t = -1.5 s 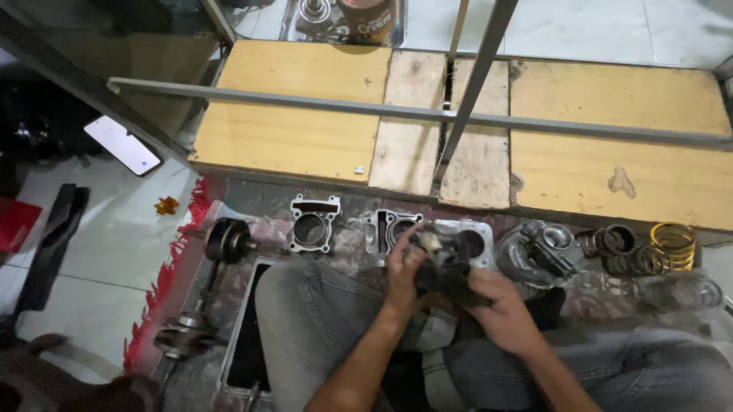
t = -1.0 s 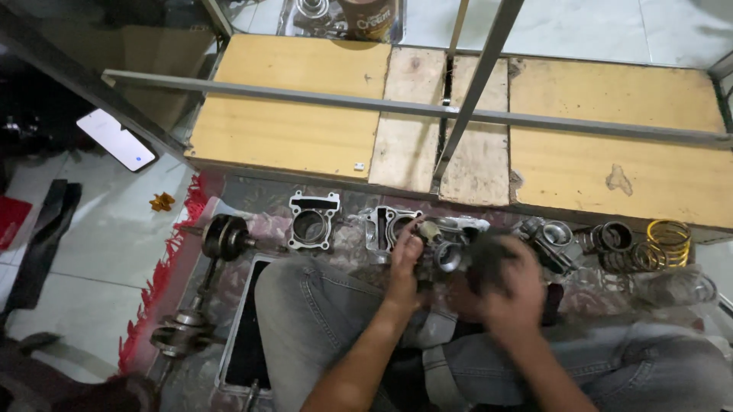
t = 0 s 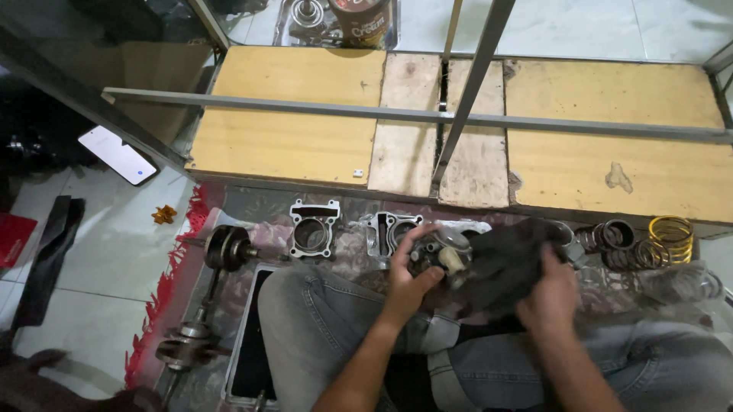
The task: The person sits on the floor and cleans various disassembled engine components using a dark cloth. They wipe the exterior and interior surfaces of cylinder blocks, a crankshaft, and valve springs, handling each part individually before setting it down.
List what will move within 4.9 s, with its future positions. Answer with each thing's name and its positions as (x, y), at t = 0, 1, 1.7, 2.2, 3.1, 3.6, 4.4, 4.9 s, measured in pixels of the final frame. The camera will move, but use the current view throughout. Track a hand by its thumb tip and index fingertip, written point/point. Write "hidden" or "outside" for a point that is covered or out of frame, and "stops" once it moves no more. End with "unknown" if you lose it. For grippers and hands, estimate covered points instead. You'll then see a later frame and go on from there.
dark cloth: (504, 269) (474, 248) (499, 251) (494, 262) (499, 250) (539, 248) (472, 281) (470, 287)
dark carburetor with cream plastic cap: (441, 259) (469, 287) (446, 276) (453, 277) (462, 269) (468, 277) (451, 263) (453, 265)
left hand: (442, 272)/(436, 229) (489, 319)/(466, 249) (435, 290)/(447, 240) (447, 292)/(451, 244) (478, 299)/(447, 238) (482, 307)/(453, 239) (436, 288)/(441, 238) (430, 279)/(443, 237)
right hand: (524, 266)/(521, 253) (488, 273)/(475, 259) (509, 279)/(509, 241) (515, 250)/(503, 238) (505, 253)/(493, 255) (600, 236)/(574, 218) (464, 305)/(462, 277) (469, 300)/(463, 274)

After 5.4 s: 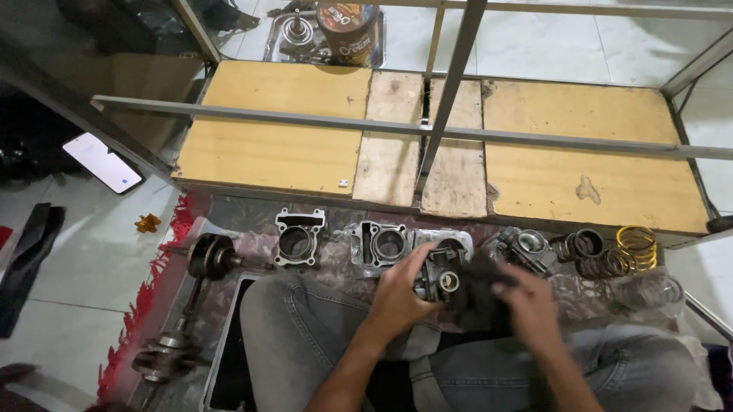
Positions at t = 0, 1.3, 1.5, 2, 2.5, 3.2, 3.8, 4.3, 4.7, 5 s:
dark cloth: (481, 293) (436, 275) (432, 280) (480, 292) (453, 253) (471, 259) (468, 275) (476, 288) (469, 255) (444, 264)
dark carburetor with cream plastic cap: (440, 276) (445, 261) (434, 259) (419, 257) (432, 273) (442, 270) (439, 273) (423, 265) (419, 274) (403, 272)
left hand: (446, 302)/(435, 243) (420, 272)/(420, 239) (416, 268)/(413, 236) (441, 277)/(402, 230) (451, 291)/(425, 237) (438, 279)/(421, 234) (399, 258)/(424, 241) (379, 243)/(419, 240) (379, 248)/(436, 247) (366, 248)/(414, 243)
right hand: (507, 289)/(500, 269) (425, 324)/(430, 263) (425, 328)/(423, 271) (492, 303)/(503, 272) (455, 280)/(457, 251) (487, 263)/(472, 256) (473, 266)/(459, 254) (498, 260)/(489, 248) (461, 284)/(469, 260) (437, 301)/(439, 281)

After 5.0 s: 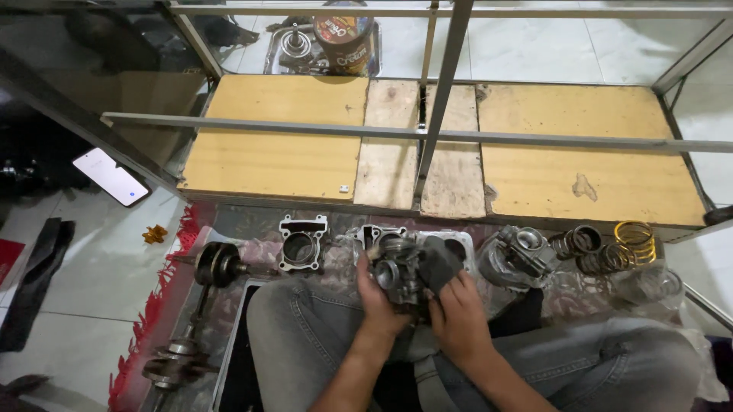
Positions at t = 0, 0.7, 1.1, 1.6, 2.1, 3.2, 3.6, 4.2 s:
dark cloth: (439, 263) (416, 266) (405, 277) (428, 315) (432, 316) (428, 285) (453, 253) (455, 274)
dark carburetor with cream plastic cap: (399, 272) (389, 256) (379, 260) (419, 267) (415, 262) (390, 259) (409, 276) (420, 280)
left hand: (361, 251)/(408, 244) (361, 251)/(394, 246) (348, 251)/(384, 239) (412, 271)/(402, 241) (404, 264)/(398, 239) (371, 254)/(381, 246) (386, 255)/(418, 252) (395, 248)/(431, 253)
right hand: (433, 300)/(434, 280) (405, 313)/(405, 291) (404, 311)/(403, 284) (448, 279)/(427, 277) (446, 273)/(427, 280) (418, 301)/(424, 306) (452, 276)/(453, 271) (463, 258)/(467, 251)

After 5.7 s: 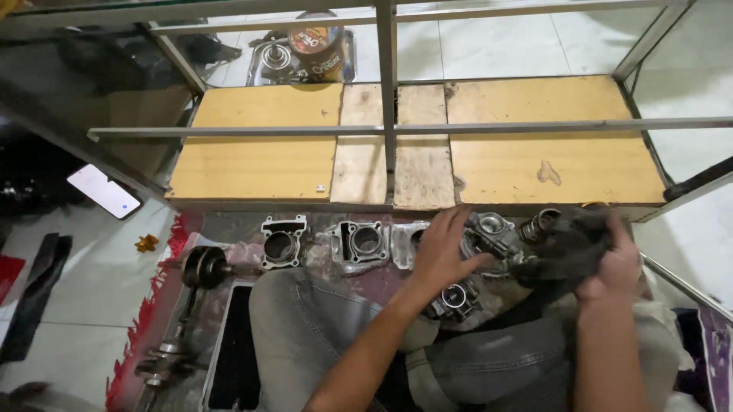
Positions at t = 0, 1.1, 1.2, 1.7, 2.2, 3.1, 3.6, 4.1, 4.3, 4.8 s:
dark cloth: (567, 252) (436, 301) (434, 298) (421, 279) (435, 285) (420, 286) (409, 304) (407, 304) (414, 299) (410, 329)
silver carburetor: (488, 235) (421, 250) (409, 257) (390, 259) (383, 261) (399, 268) (390, 260) (388, 259) (393, 257) (405, 271)
left hand: (486, 256)/(466, 211) (430, 272)/(411, 230) (401, 261)/(409, 234) (363, 239)/(383, 239) (356, 238)/(375, 237) (373, 240)/(402, 247) (380, 248)/(388, 249) (379, 247)/(384, 249) (386, 245)/(386, 248) (406, 270)/(394, 252)
right hand: (613, 213)/(590, 205) (456, 255)/(447, 255) (440, 261)/(434, 257) (431, 281)/(433, 263) (461, 262)/(450, 263) (419, 292)/(415, 283) (408, 306)/(406, 292) (413, 311)/(403, 295) (423, 306)/(418, 293) (433, 290)/(424, 297)

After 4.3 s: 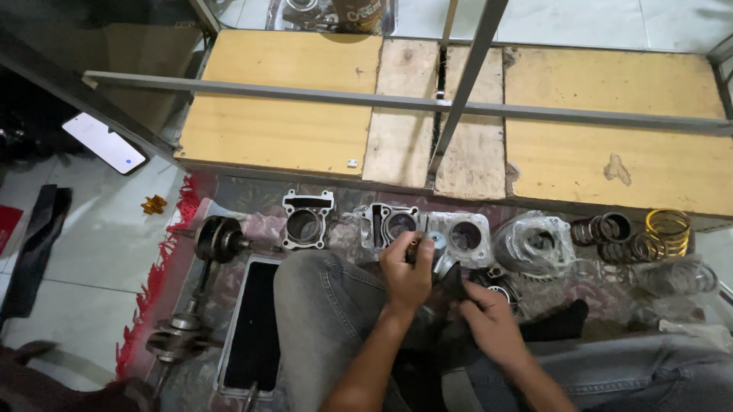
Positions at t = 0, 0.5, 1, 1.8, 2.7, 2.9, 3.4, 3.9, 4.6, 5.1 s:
dark cloth: (449, 298) (446, 334) (448, 316) (460, 300) (451, 305) (449, 337) (493, 273) (460, 295) (437, 305) (436, 289)
silver carburetor: (434, 253) (448, 271) (437, 269) (438, 261) (432, 266) (447, 267) (470, 260) (436, 271) (420, 252) (417, 254)
left hand: (429, 240)/(426, 241) (451, 271)/(438, 248) (450, 260)/(431, 243) (444, 250)/(431, 241) (445, 252)/(432, 242) (468, 268)/(452, 247) (450, 244)/(448, 222) (419, 225)/(441, 233) (390, 229)/(409, 233) (387, 229)/(403, 236)
right hand: (460, 306)/(454, 291) (474, 292)/(465, 300) (452, 318)/(458, 305) (457, 308)/(450, 290) (450, 317)/(441, 302) (468, 292)/(461, 292) (486, 280)/(491, 273) (457, 311)/(453, 287) (434, 314)/(428, 310) (438, 311)/(438, 285)

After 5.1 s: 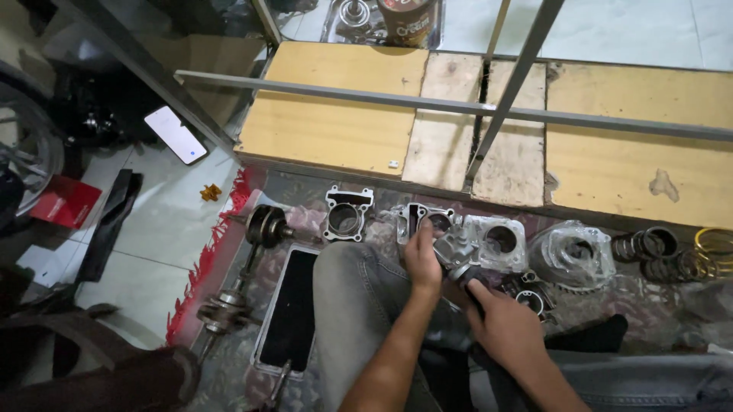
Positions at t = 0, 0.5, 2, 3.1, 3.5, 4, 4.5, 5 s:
dark cloth: (472, 286) (487, 318) (491, 323) (514, 270) (536, 277) (508, 261) (511, 263) (520, 267)
silver carburetor: (454, 252) (461, 250) (463, 251) (491, 240) (489, 242) (479, 243) (481, 242) (489, 248)
left hand: (426, 225)/(441, 234) (427, 231)/(448, 239) (440, 233)/(451, 229) (478, 235)/(472, 229) (474, 237)/(475, 220) (466, 229)/(472, 218) (470, 233)/(477, 220) (477, 239)/(483, 220)
right hand: (473, 308)/(473, 282) (477, 312)/(462, 299) (503, 294)/(474, 298) (504, 286)/(509, 269) (561, 263)/(550, 268) (489, 284)/(497, 268) (481, 283)/(497, 253) (501, 280)/(507, 268)

